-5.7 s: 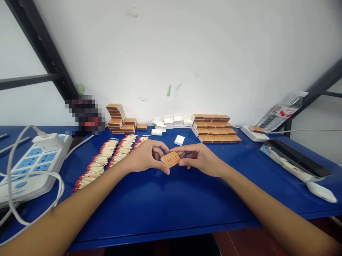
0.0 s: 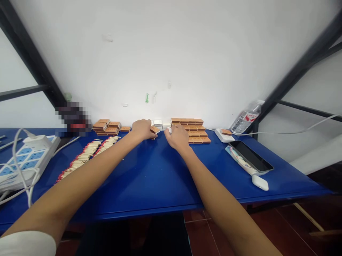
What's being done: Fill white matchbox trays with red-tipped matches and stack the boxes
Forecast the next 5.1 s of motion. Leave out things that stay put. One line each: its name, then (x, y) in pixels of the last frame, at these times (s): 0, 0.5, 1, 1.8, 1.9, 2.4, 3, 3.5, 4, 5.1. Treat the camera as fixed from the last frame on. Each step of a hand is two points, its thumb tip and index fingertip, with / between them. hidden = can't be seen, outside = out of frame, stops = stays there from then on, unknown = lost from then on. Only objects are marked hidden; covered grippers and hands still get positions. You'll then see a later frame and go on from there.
white matchbox tray: (168, 130) (143, 146) (122, 136) (100, 119) (100, 120) (105, 123) (135, 153) (137, 162) (137, 161) (136, 157)
small bunch of red-tipped matches: hidden hidden hidden hidden hidden (79, 179) (147, 151) stops
left hand: (157, 136)/(150, 127) (137, 151)/(132, 148) (121, 139)/(120, 141) (101, 123)/(100, 124) (101, 123)/(99, 124) (105, 126)/(104, 127) (133, 158)/(132, 152) (134, 169)/(132, 161) (132, 166)/(132, 161) (130, 162)/(131, 158)
right hand: (168, 128)/(171, 130) (138, 148)/(144, 147) (126, 148)/(125, 145) (58, 189)/(74, 181) (64, 185)/(77, 177) (72, 181)/(85, 171) (145, 150)/(150, 152) (147, 155)/(152, 151) (148, 155)/(152, 155) (149, 156)/(152, 157)

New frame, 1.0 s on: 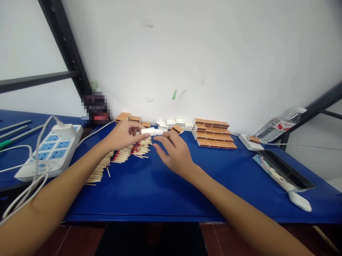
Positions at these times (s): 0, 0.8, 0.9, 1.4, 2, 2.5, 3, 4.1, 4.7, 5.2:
white matchbox tray: (148, 132) (127, 112) (126, 112) (130, 116) (160, 152) (160, 161) (161, 160) (160, 156) stops
small bunch of red-tipped matches: hidden hidden hidden (102, 172) (170, 150) stops
left hand: (150, 136)/(145, 137) (129, 116)/(125, 117) (129, 116)/(125, 117) (132, 120)/(129, 120) (160, 157)/(157, 150) (159, 168)/(155, 159) (157, 165)/(155, 159) (155, 160)/(154, 155) stops
right hand: (156, 146)/(153, 142) (85, 181)/(98, 174) (89, 177)/(100, 169) (97, 174)/(108, 165) (169, 149)/(173, 152) (171, 155)/(175, 151) (172, 155)/(175, 155) stops

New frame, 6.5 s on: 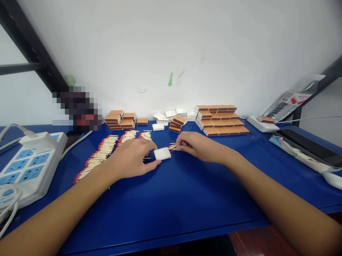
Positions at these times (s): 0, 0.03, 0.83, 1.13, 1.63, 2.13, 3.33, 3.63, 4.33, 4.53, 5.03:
white matchbox tray: (162, 154) (162, 154) (163, 155) (159, 149) (158, 148) (162, 151) (158, 146) (159, 147) (160, 148) (160, 149) (162, 153)
small bunch of red-tipped matches: (173, 146) (172, 147) (171, 146) (171, 146) (171, 147) hidden (170, 147) (171, 146) (172, 146) (172, 145) (163, 157)
left hand: (157, 160)/(156, 154) (157, 160)/(156, 154) (160, 161)/(157, 153) (154, 154)/(152, 148) (153, 153)/(151, 147) (157, 159)/(155, 150) (153, 151)/(150, 145) (154, 153)/(152, 145) (154, 153)/(152, 147) (154, 153)/(153, 147) (158, 159)/(156, 152)
right hand: (176, 147)/(180, 150) (175, 147)/(179, 149) (169, 154)/(169, 156) (177, 144)/(177, 145) (176, 147)/(178, 149) (172, 149)/(172, 150) (173, 148)/(174, 150) (175, 146)/(174, 148) (173, 147)/(175, 148) (172, 145)/(175, 147) (166, 151)/(166, 152)

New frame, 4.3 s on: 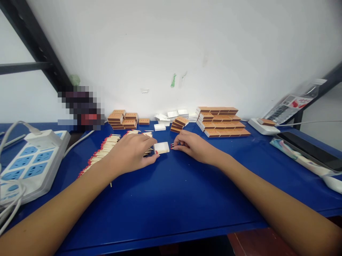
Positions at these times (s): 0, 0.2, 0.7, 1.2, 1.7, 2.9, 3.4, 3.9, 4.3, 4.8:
white matchbox tray: (161, 148) (161, 148) (163, 153) (160, 146) (162, 150) (148, 131) (148, 131) (152, 138) (157, 142) (145, 127)
small bunch of red-tipped matches: (174, 146) (174, 145) (165, 156) (160, 149) (163, 153) hidden hidden (152, 140) (157, 145) (154, 142)
red-tipped match: hidden hidden hidden hidden hidden (146, 159) (144, 159) (154, 140) (157, 144) hidden
left hand: (156, 152)/(154, 146) (155, 153)/(155, 147) (159, 159)/(158, 152) (154, 152)/(152, 145) (158, 155)/(156, 149) (143, 136)/(139, 129) (143, 137)/(140, 130) (146, 144)/(144, 138) (151, 149)/(150, 142) (142, 132)/(138, 129)
right hand: (175, 147)/(176, 149) (174, 145)/(176, 147) (168, 151)/(168, 152) (177, 145)/(178, 147) (167, 149)/(166, 150) (154, 158)/(156, 159) (150, 159)/(151, 157) (160, 138)/(160, 140) (161, 139)/(161, 141) (139, 161)/(141, 159)

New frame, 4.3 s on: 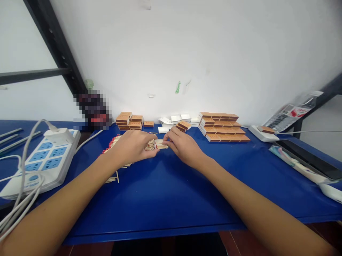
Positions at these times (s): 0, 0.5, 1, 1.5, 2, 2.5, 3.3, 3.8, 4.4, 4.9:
white matchbox tray: (161, 144) (151, 129) (152, 130) (152, 137) (158, 138) (152, 129) (157, 140) (164, 146) (155, 134) (155, 132)
small bunch of red-tipped matches: (161, 146) (158, 143) (155, 141) (152, 138) (158, 140) (152, 130) (157, 141) (164, 148) (155, 135) (155, 134)
red-tipped match: hidden hidden (142, 158) (156, 147) (160, 142) hidden hidden hidden hidden hidden
red-tipped match: hidden hidden hidden hidden hidden (144, 160) (169, 142) (164, 144) hidden hidden
red-tipped match: hidden hidden hidden hidden hidden hidden (166, 152) (166, 152) (164, 152) (147, 165)
left hand: (156, 150)/(155, 143) (148, 133)/(144, 130) (149, 134)/(144, 132) (149, 142)/(145, 136) (154, 144)/(152, 136) (148, 135)/(147, 128) (153, 145)/(151, 138) (159, 151)/(158, 146) (151, 139)/(149, 132) (150, 138)/(147, 132)
right hand: (165, 141)/(165, 143) (144, 160)/(146, 159) (147, 158)/(148, 160) (161, 145)/(161, 147) (164, 138)/(164, 140) (150, 155)/(153, 156) (172, 141)/(175, 144) (167, 143)/(168, 145) (167, 152)/(169, 151) (150, 163)/(152, 165)

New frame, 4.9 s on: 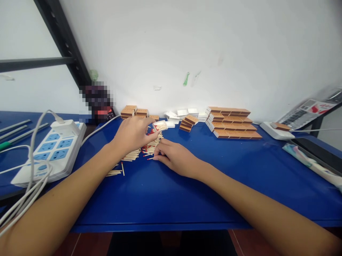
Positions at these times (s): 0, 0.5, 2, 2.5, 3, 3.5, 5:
white matchbox tray: (160, 126) (160, 126) (168, 138) (161, 128) stops
small bunch of red-tipped matches: (160, 127) (160, 128) (168, 139) (161, 130) stops
red-tipped match: (152, 159) (146, 157) (168, 138) hidden hidden hidden hidden
left hand: (156, 132)/(153, 126) (155, 132)/(154, 124) (164, 145)/(164, 136) (157, 134)/(155, 127) (157, 133)/(155, 126) (157, 133)/(155, 127) (160, 135)/(157, 128)
right hand: (156, 157)/(157, 159) (152, 156)/(153, 158) (171, 136)/(171, 137) (163, 152)/(163, 152) (156, 160)/(157, 163) (151, 160)/(153, 161) (163, 155)/(168, 156)

